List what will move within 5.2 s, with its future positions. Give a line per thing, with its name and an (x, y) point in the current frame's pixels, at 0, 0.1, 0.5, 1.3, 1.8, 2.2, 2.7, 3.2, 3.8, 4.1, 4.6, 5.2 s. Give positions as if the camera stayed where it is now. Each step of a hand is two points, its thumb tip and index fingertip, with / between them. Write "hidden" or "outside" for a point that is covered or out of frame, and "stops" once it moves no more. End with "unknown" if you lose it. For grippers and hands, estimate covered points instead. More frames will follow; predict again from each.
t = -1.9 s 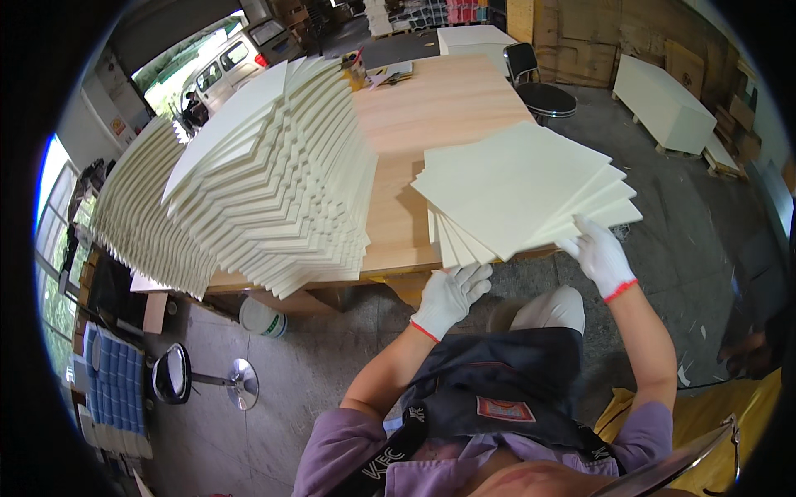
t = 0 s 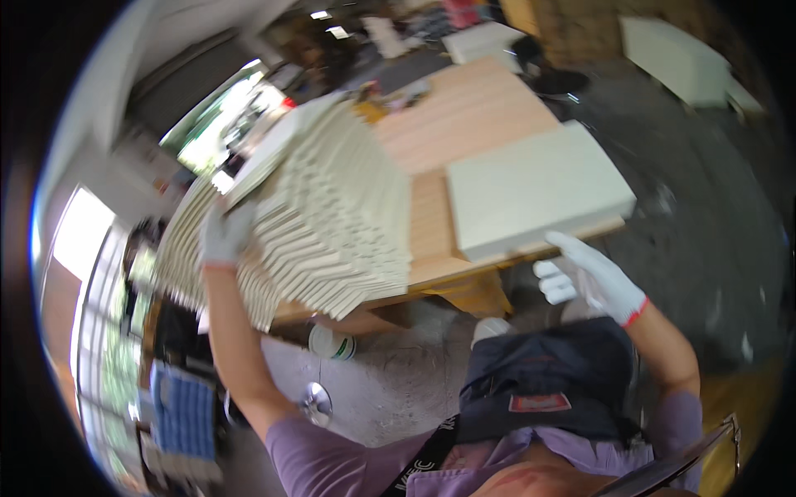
left hand: (239, 199)/(245, 192) (228, 214)/(248, 207) (528, 240)/(527, 202) (596, 191)/(597, 186) (596, 193)/(603, 183) (598, 201)/(601, 182) (600, 189)/(606, 177) (602, 195)/(605, 178) (603, 197)/(605, 183) (601, 194)/(606, 182) (601, 201)/(613, 180) (601, 191)/(606, 176)
right hand: (570, 245)/(549, 236) (585, 248)/(565, 246) (637, 210)/(648, 204) (619, 190)/(633, 191) (624, 170)/(624, 180) (626, 172)/(622, 178) (622, 175)/(621, 180) (623, 173)/(624, 179) (624, 174)/(624, 180) (624, 172)/(626, 181) (632, 178)/(638, 189) (622, 177)/(622, 183)

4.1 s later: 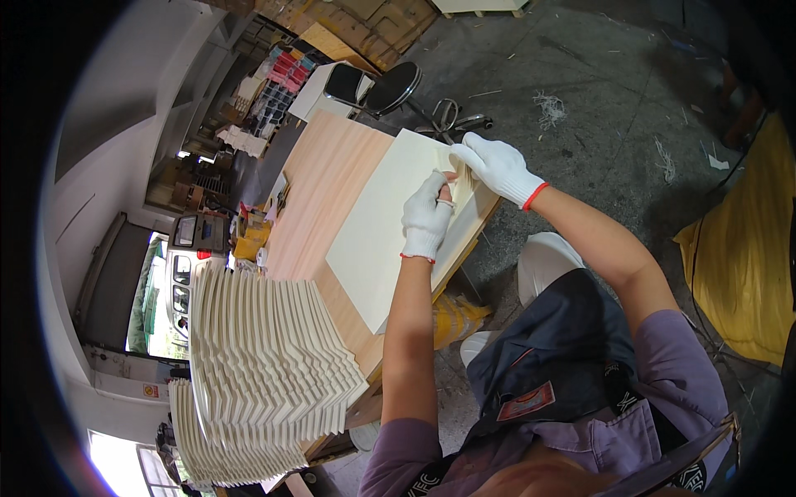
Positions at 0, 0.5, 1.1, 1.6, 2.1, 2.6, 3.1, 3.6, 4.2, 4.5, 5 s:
right hand: (457, 152)/(469, 154) (468, 150)/(486, 151) (457, 159)/(466, 160) (460, 151)/(469, 156) (462, 152)/(470, 155) (463, 151)/(473, 154) (462, 151)/(472, 155) (465, 149)/(475, 152) (465, 164)/(474, 160) stops

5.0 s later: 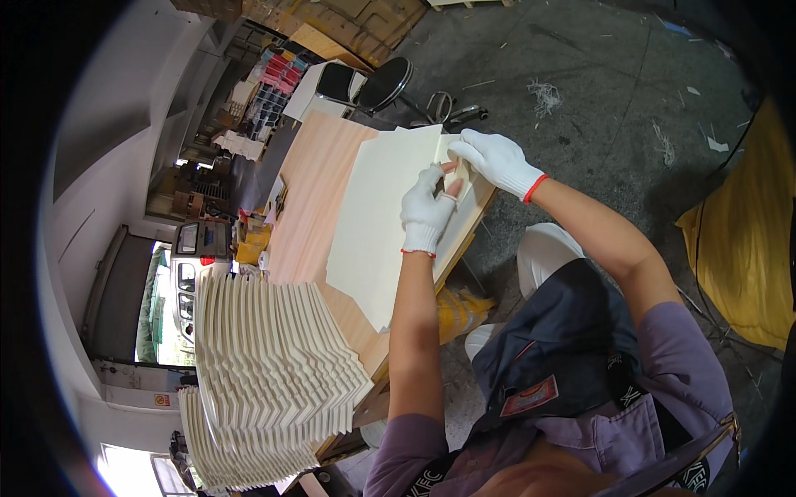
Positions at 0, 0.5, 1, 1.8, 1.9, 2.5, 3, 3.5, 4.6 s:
right hand: (455, 149)/(461, 151) (455, 149)/(463, 152) (456, 148)/(464, 152) (468, 143)/(483, 141) (472, 148)/(490, 147) (463, 167)/(472, 156) (458, 149)/(458, 150) (459, 152)/(459, 152) (458, 151)/(466, 155)

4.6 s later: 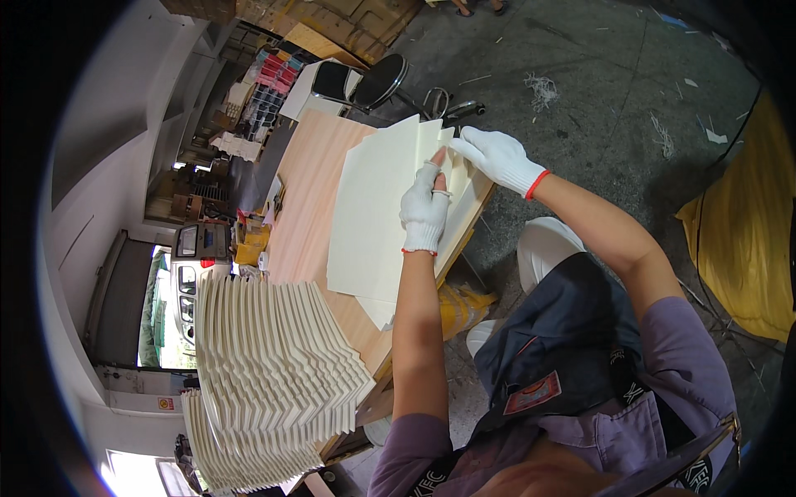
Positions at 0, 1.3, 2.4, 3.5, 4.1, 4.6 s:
bunch of cream paper sheets: (379, 215) (394, 212) (145, 380) (191, 363) stops
left hand: (448, 178)/(446, 161) (430, 306)/(431, 294) (177, 427)/(172, 420) (186, 405)/(192, 391) (420, 217)/(419, 200) (444, 180)/(448, 168)
right hand: (456, 145)/(464, 149) (426, 201)/(421, 196) (437, 284)/(418, 279) (475, 273)/(457, 277) (471, 149)/(493, 142) (442, 156)/(463, 150)

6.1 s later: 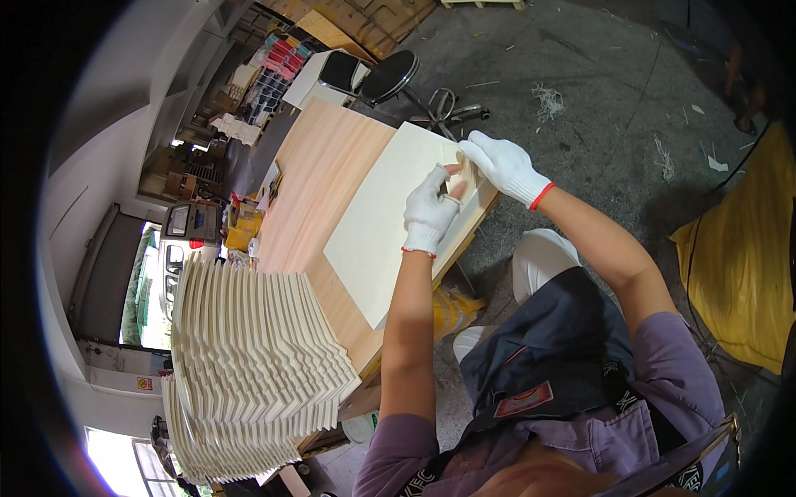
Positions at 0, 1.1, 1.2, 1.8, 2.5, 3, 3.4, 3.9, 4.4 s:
right hand: (464, 149)/(473, 152) (470, 146)/(485, 150) (477, 153)/(496, 153) (462, 150)/(470, 154) (467, 146)/(471, 152) stops

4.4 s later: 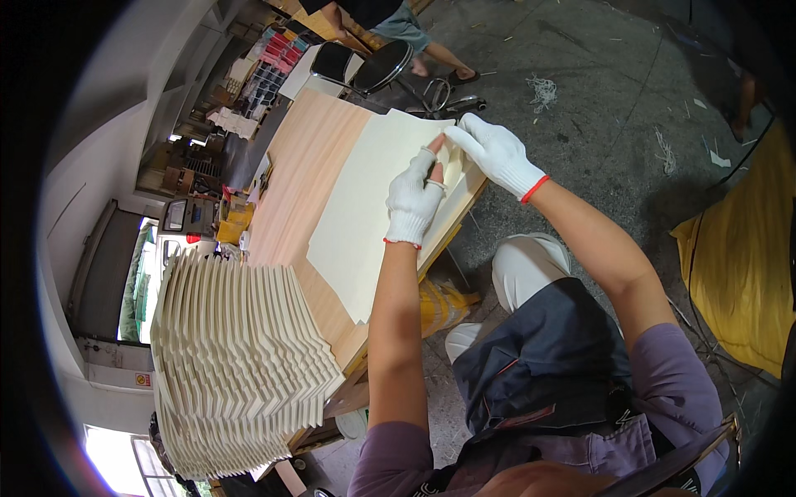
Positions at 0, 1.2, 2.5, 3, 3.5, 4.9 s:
left hand: (442, 169)/(444, 148) (444, 166)/(437, 146) (446, 170)/(446, 152) (445, 169)/(447, 151) (457, 179)/(451, 156) (450, 170)/(444, 152)
right hand: (452, 133)/(464, 138) (451, 150)/(465, 142) (456, 138)/(466, 140) stops

